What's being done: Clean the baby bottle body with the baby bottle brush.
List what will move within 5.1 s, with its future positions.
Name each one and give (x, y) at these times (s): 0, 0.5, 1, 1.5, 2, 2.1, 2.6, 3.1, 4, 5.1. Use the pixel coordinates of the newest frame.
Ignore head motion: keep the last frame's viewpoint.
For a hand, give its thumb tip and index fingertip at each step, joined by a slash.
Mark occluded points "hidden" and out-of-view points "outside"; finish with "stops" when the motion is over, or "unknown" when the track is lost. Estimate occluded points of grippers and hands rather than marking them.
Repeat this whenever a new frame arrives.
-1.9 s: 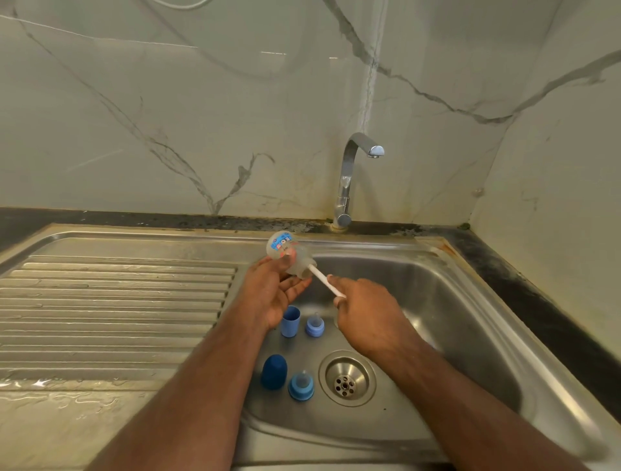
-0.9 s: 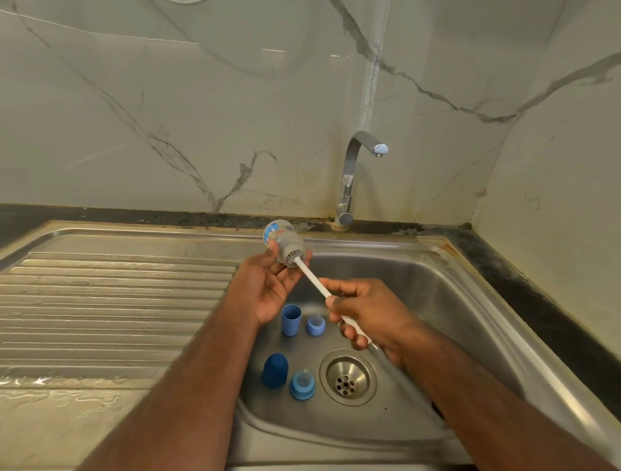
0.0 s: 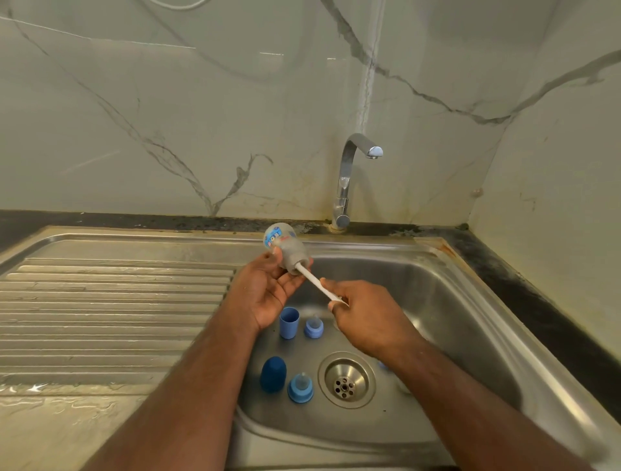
white and grey bottle brush: (340, 300) (342, 314) (346, 303) (338, 322) (333, 323) (327, 303) (339, 283) (314, 284) (313, 274) (316, 276)
left hand: (282, 247)/(290, 251) (277, 246)/(290, 247) (292, 248)/(294, 262) (285, 246)/(291, 252) (281, 246)/(291, 252) (280, 248)/(288, 253) (292, 252)/(290, 252) (290, 250)/(291, 252) (285, 249)/(286, 249) (298, 253)/(276, 231)
right hand: (330, 299)/(316, 275) (327, 301)/(320, 278) (334, 300)/(324, 276) (322, 299)/(309, 285) (318, 303)/(307, 282) (325, 303)/(312, 280) (339, 305)/(323, 253) (326, 297)/(311, 260) (330, 301)/(314, 259) (329, 296)/(309, 261)

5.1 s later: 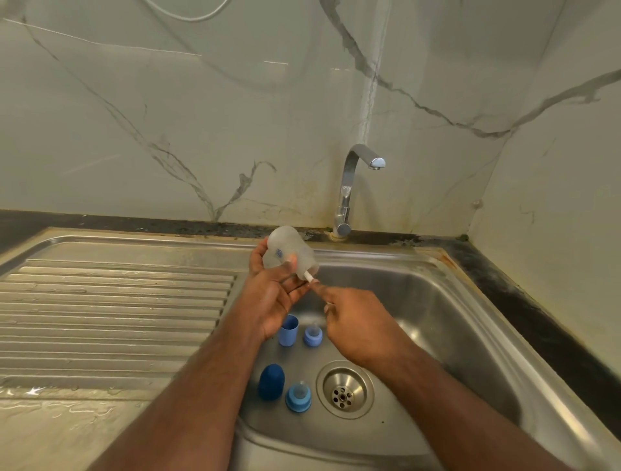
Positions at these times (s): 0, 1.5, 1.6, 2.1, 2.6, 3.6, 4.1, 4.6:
small clear baby bottle with blue print: (291, 252) (299, 247) (299, 248) (301, 249) (307, 254) (302, 252) (295, 250) (305, 271)
white and grey bottle brush: (316, 285) (351, 318) (345, 324) (354, 326) (362, 320) (354, 324) (351, 323) (345, 296)
left hand: (299, 261)/(278, 238) (303, 260)/(287, 237) (302, 260)/(287, 237) (303, 260)/(291, 236) (308, 265)/(295, 238) (304, 264)/(289, 237) (298, 262)/(283, 237) (295, 252)/(273, 243)
right hand: (329, 305)/(310, 269) (338, 292)/(325, 267) (332, 294)/(319, 268) (335, 295)/(319, 276) (341, 290)/(326, 282) (337, 292)/(324, 275) (332, 299)/(318, 282) (348, 294)/(336, 270)

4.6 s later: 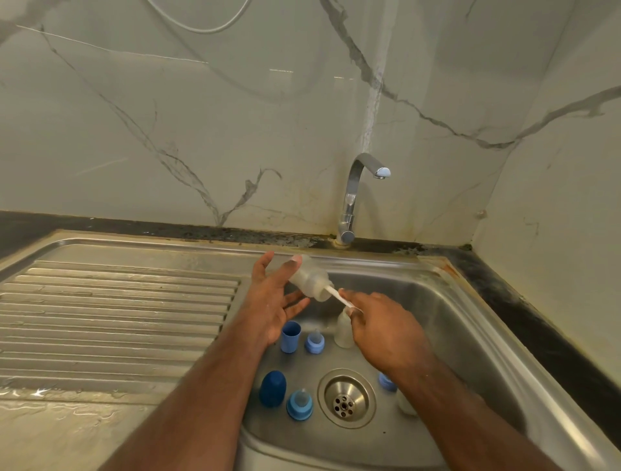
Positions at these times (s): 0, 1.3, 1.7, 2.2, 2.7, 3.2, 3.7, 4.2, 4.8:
small clear baby bottle with blue print: (309, 278) (287, 265) (288, 267) (288, 266) (286, 270) (284, 269) (282, 269) (294, 278) (300, 276)
white and grey bottle brush: (348, 304) (324, 288) (326, 308) (326, 295) (333, 312) (331, 315) (353, 314) (348, 294) (351, 293)
left hand: (300, 259)/(277, 250) (298, 263)/(281, 243) (297, 266)/(280, 244) (296, 264)/(279, 245) (295, 269)/(279, 248) (292, 267)/(276, 248) (288, 264)/(269, 246) (308, 293)/(285, 253) (311, 298)/(296, 258)
right hand: (352, 302)/(340, 278) (339, 305)/(324, 270) (330, 305)/(316, 280) (339, 307)/(325, 271) (337, 310)/(324, 289) (332, 313)/(317, 295) (358, 316)/(342, 300) (350, 298)/(339, 273) (357, 294)/(347, 273)

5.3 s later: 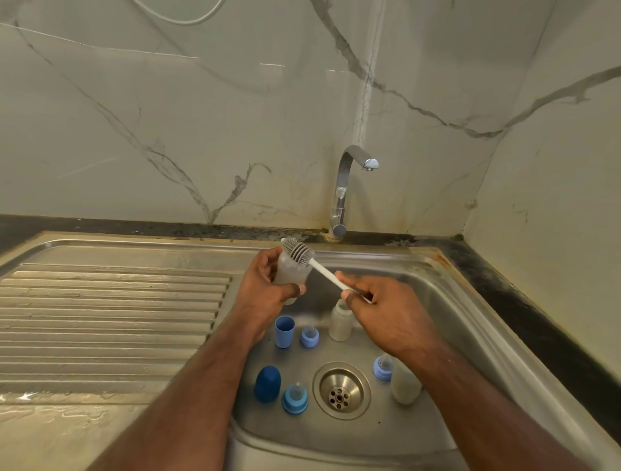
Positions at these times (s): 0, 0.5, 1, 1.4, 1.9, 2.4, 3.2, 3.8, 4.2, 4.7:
small clear baby bottle with blue print: (291, 272) (291, 272) (295, 272) (289, 269) (286, 266) (288, 267) (291, 262) (291, 262) (292, 260) (288, 256)
left hand: (305, 290)/(286, 252) (305, 289)/(283, 250) (306, 293)/(288, 253) (305, 285)/(283, 239) (308, 280)/(277, 247) (303, 280)/(281, 244) (301, 269)/(277, 255) (300, 269)/(285, 248) (286, 257)/(283, 251) (275, 249)/(274, 250)
right hand: (348, 286)/(341, 265) (349, 283)/(343, 262) (347, 283)/(341, 261) (351, 288)/(345, 268) (343, 289)/(336, 268) (336, 292)/(330, 271) (354, 284)/(347, 262) (351, 289)/(341, 263) (336, 295)/(327, 264) (346, 287)/(339, 261)

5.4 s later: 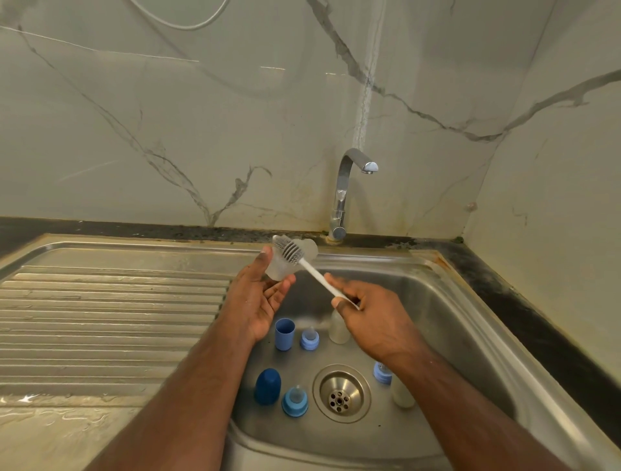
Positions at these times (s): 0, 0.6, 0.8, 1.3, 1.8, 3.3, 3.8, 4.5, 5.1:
small clear baby bottle with blue print: (289, 258) (289, 259) (287, 258) (297, 263) (290, 261) (279, 260) (277, 261) (288, 272) (293, 273)
white and grey bottle brush: (335, 291) (331, 290) (351, 284) (340, 287) (342, 283) (326, 299) (355, 282) (343, 289) (345, 290)
left hand: (271, 249)/(278, 259) (269, 251)/(281, 263) (267, 250)/(278, 264) (280, 256)/(284, 261) (273, 254)/(279, 265) (255, 250)/(285, 268) (258, 254)/(291, 273) (298, 286)/(289, 259) (304, 280)/(283, 256)
right hand: (336, 295)/(327, 267) (335, 297)/(326, 270) (348, 288)/(344, 262) (341, 290)/(335, 265) (347, 286)/(340, 267) (333, 303)/(323, 288) (356, 286)/(351, 270) (351, 291)/(343, 275) (351, 293)/(344, 277)

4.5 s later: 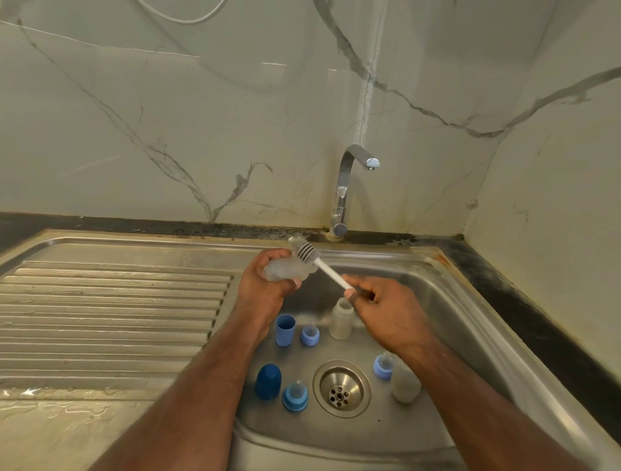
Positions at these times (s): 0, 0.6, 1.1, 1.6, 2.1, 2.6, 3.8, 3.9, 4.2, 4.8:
small clear baby bottle with blue print: (289, 268) (294, 269) (297, 271) (299, 280) (280, 267) (306, 276) (289, 265) (287, 264) (286, 264) (291, 260)
white and grey bottle brush: (344, 285) (346, 286) (361, 284) (354, 288) (348, 290) (349, 281) (349, 284) (351, 285) (346, 287) (345, 294)
left hand: (299, 282)/(291, 255) (305, 276)/(284, 252) (304, 287)/(293, 259) (304, 295)/(301, 267) (288, 263)/(270, 253) (300, 264)/(298, 275) (276, 256)/(284, 271) (272, 256)/(284, 271) (266, 258)/(286, 276) (288, 264)/(289, 261)
right hand: (352, 287)/(344, 271) (352, 289)/(345, 273) (363, 285)/(359, 271) (358, 289)/(353, 275) (351, 291)/(345, 276) (353, 286)/(348, 269) (350, 288)/(344, 273) (352, 286)/(346, 270) (345, 290)/(338, 271) (342, 293)/(334, 277)

